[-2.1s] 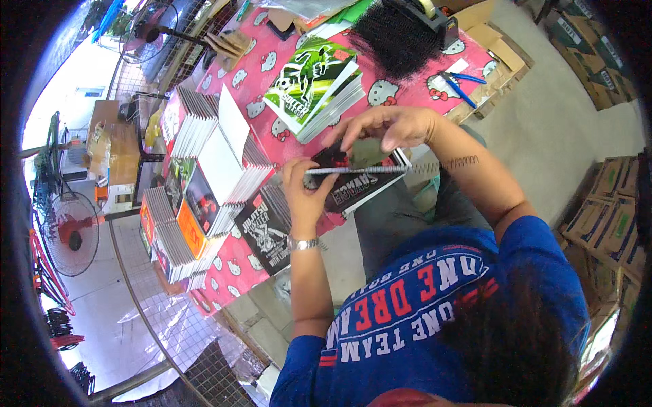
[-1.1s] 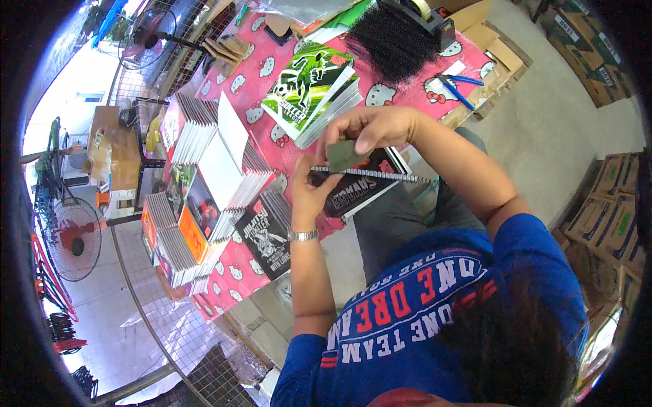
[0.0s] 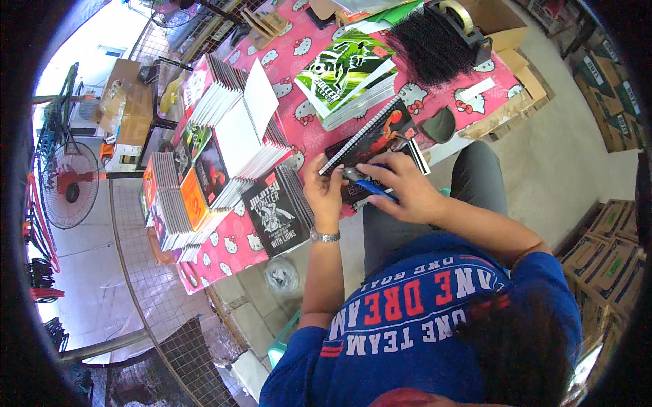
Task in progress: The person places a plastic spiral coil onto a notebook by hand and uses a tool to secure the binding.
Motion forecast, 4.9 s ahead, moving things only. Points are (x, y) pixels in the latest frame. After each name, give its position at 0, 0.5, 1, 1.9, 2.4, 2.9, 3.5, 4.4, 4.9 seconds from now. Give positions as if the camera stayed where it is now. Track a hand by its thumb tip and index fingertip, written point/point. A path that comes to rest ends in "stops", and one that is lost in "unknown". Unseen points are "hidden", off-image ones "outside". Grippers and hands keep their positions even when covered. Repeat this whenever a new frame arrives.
blue-handled cutting pliers: (367, 184) (351, 187) (478, 100) hidden hidden (488, 103) stops
dark green rubber pad: (438, 125) (438, 125) (438, 125) (438, 125) (438, 125) (438, 125) (438, 125) (430, 126) (413, 157)
black Savage basketball notebook: (371, 138) (370, 138) (267, 204) (279, 208) stops
black Savage basketball notebook: (392, 165) (392, 165) (392, 165) (392, 165) (392, 165) (386, 139) (391, 136) (391, 136) (384, 145)
black plastic spiral coil: (359, 135) (359, 134) (290, 202) hidden hidden hidden hidden hidden hidden
black plastic spiral coil: hidden hidden hidden hidden (421, 50) (431, 127) (416, 153) (429, 174) (427, 174)
left hand: (333, 167)/(326, 158) (334, 171)/(333, 167) (249, 180)/(246, 172) (271, 193)/(247, 188) (331, 149)/(319, 131) (350, 154)/(353, 144) (378, 152)/(371, 143) (367, 154)/(365, 143) (381, 174)/(373, 160)
right hand: (376, 201)/(365, 165) (355, 206)/(346, 184) (481, 107)/(484, 85) (433, 40)/(430, 37) (424, 45)/(413, 36) (430, 131)/(419, 116) (404, 143)/(400, 135) (421, 124)/(428, 101) (431, 164)/(406, 155)

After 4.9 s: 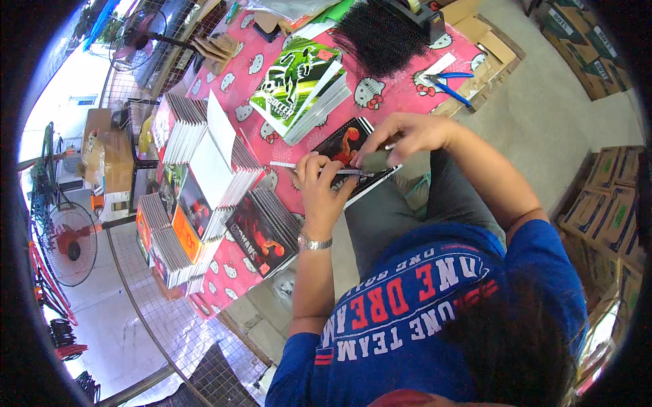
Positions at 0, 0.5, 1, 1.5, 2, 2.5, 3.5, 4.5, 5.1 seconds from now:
blue-handled cutting pliers: (448, 83) (448, 83) (448, 83) (448, 83) (448, 83) (448, 83) (325, 191) (450, 76) (458, 79)
dark green rubber pad: (375, 160) (351, 156) (356, 157) (353, 161) (333, 152) (320, 154) (397, 119) stops
black Savage basketball notebook: (321, 169) (323, 173) (337, 169) (339, 171) (347, 168) (347, 165) (341, 138) (237, 215) (258, 237)
black plastic spiral coil: (392, 175) (380, 175) (380, 174) (377, 175) (363, 169) (356, 165) (326, 138) (273, 202) hidden
left hand: (351, 181)/(339, 169) (334, 178)/(318, 168) (344, 180)/(328, 167) (345, 178)/(325, 165) (320, 174)/(309, 163) (312, 172)/(306, 162) (307, 179)/(304, 170) (240, 259)/(231, 253) (258, 270)/(250, 267)
right hand: (394, 164)/(368, 159) (370, 168)/(349, 156) (373, 169)/(349, 159) (364, 171)/(341, 157) (345, 166)/(324, 160) (338, 155)/(318, 158) (343, 200)/(344, 184) (437, 84)/(444, 70) (351, 60)/(354, 55)

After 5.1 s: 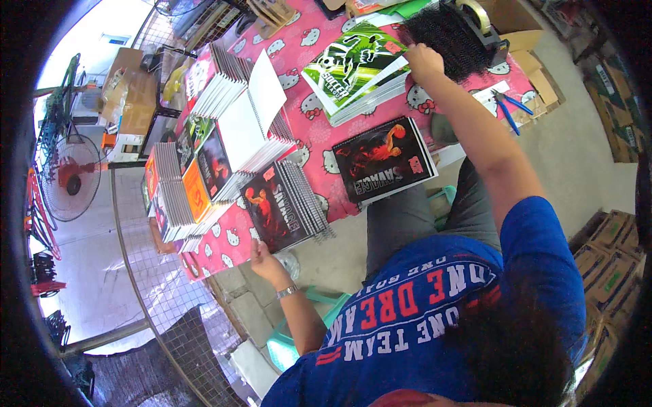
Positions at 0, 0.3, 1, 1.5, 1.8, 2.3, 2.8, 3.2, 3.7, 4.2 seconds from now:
dark green rubber pad: (441, 129) (441, 129) (441, 129) (441, 129) (441, 129) (441, 129) (454, 125) (427, 144) (422, 162) (415, 153)
black Savage basketball notebook: (382, 159) (388, 157) (388, 165) (397, 171) (398, 165) (398, 160) (391, 162) (387, 170) (401, 168) (402, 166)
black plastic spiral coil: (410, 43) (403, 47) (439, 134) (425, 167) (426, 168) (425, 168) (439, 183) (443, 192) (444, 185) (441, 180)
left hand: (264, 241)/(256, 236) (375, 141)/(375, 128) (367, 169)/(374, 155) (388, 172)/(385, 162) (392, 168)/(387, 160) (400, 165)/(401, 151) (391, 171)/(395, 159) (391, 180)/(380, 170) (399, 184)/(386, 171) (402, 178)/(388, 166)
right hand: (411, 58)/(415, 54) (406, 66)/(404, 62) (435, 137)/(424, 126) (419, 164)/(410, 157) (419, 166)/(410, 159) (419, 170)/(412, 149) (419, 145)/(424, 133) (434, 148)/(418, 136) (438, 176)/(412, 172) (420, 157)/(404, 151)

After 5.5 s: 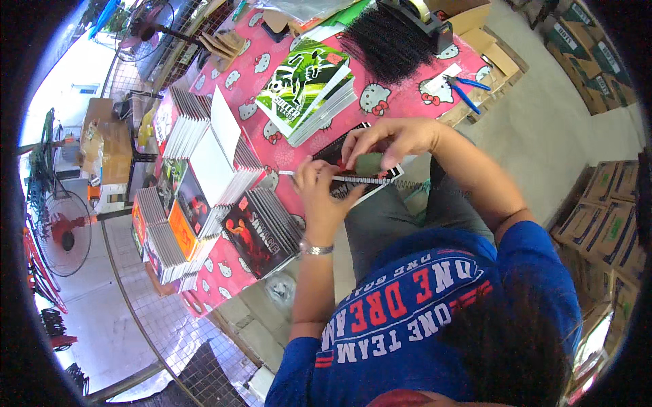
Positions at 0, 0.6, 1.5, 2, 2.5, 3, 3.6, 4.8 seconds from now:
blue-handled cutting pliers: (465, 89) (465, 89) (465, 89) (465, 89) (457, 96) (338, 202) (411, 143) hidden
dark green rubber pad: (369, 164) (371, 165) (335, 161) (358, 137) (403, 115) stops
black Savage basketball notebook: (336, 178) (341, 179) (357, 175) (358, 167) (346, 148) (352, 141) (286, 193) (256, 233)
black plastic spiral coil: (387, 182) (385, 183) (369, 175) (366, 164) (339, 144) (340, 139) (288, 189) hidden
left hand: (358, 184)/(337, 170) (354, 185)/(335, 172) (324, 176)/(315, 164) (323, 172)/(317, 166) (312, 181)/(306, 171) (320, 185)/(313, 175) (244, 227)/(241, 218) (291, 168)/(286, 159)
right hand: (381, 178)/(354, 170) (384, 179)/(353, 175) (356, 164)/(326, 166) (366, 150)/(354, 139) (450, 104)/(454, 83) (345, 205)/(330, 183) (413, 149)/(400, 131) (389, 20)/(386, 9)

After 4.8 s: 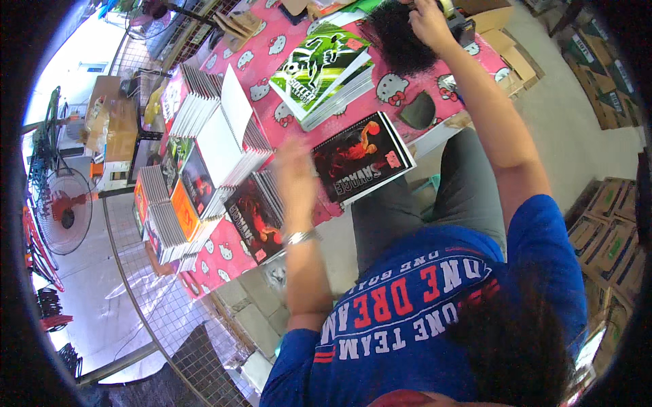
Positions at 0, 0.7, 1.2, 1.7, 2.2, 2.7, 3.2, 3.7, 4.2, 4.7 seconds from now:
dark green rubber pad: (418, 110) (418, 110) (418, 110) (418, 110) (402, 112) (385, 160) (380, 158) (361, 155) (380, 150) (357, 150)
black Savage basketball notebook: (362, 157) (350, 163) (345, 168) (342, 166) (339, 168) (339, 169) (343, 173) (343, 169) (359, 166) (366, 166)
black plastic spiral coil: (413, 12) (407, 82) (395, 158) (397, 161) (415, 175) (416, 179) (407, 177) (399, 172) (406, 168) (389, 167)
left hand: (298, 157)/(293, 148) (345, 161)/(350, 149) (355, 165)/(359, 157) (367, 163)/(365, 152) (370, 169)/(369, 159) (363, 178)/(354, 168) (369, 181)/(356, 168) (355, 177)/(336, 164) (367, 171)/(349, 160) (337, 171)/(327, 160)
right hand: (406, 14)/(403, 3) (405, 173)/(400, 126) (390, 154)/(374, 145) (391, 164)/(377, 141) (394, 130)/(395, 106) (399, 164)/(370, 160) (394, 172)/(369, 162) (383, 163)/(350, 160) (398, 163)/(365, 158) (381, 158)/(348, 153)

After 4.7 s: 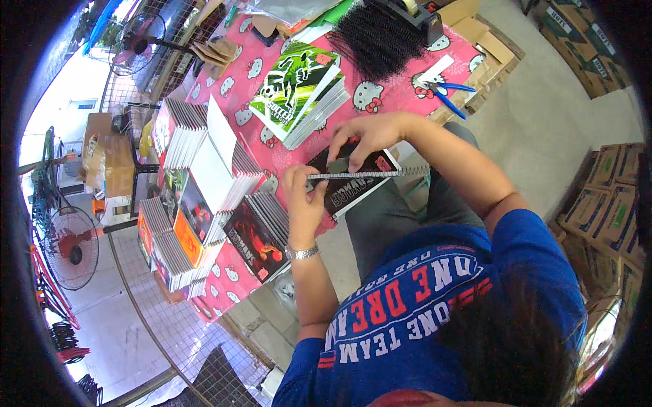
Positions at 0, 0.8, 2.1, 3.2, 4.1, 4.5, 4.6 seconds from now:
blue-handled cutting pliers: (448, 94) (448, 94) (428, 110) (439, 103) stops
dark green rubber pad: (340, 162) (385, 109) stops
black Savage basketball notebook: (352, 176) (340, 153) (250, 245) stops
black Savage basketball notebook: (352, 185) (352, 185) (352, 185) (362, 167) (317, 170) (314, 176) (314, 175)
black plastic spiral coil: (372, 174) (336, 145) (276, 229) hidden hidden hidden hidden
black plastic spiral coil: hidden hidden hidden (381, 9) (370, 98) (361, 155) (361, 154)
left hand: (326, 184)/(315, 174) (310, 181)/(304, 174) (251, 280)/(244, 276) (352, 149)/(343, 136) (332, 162)/(331, 149) (336, 170)/(337, 160) (338, 168)/(339, 160)
right hand: (362, 167)/(331, 166) (408, 117)/(399, 95) (418, 76)/(416, 63) (374, 12)/(376, 1) (367, 164)/(359, 129) (366, 158)/(354, 149) (365, 158)/(354, 151)

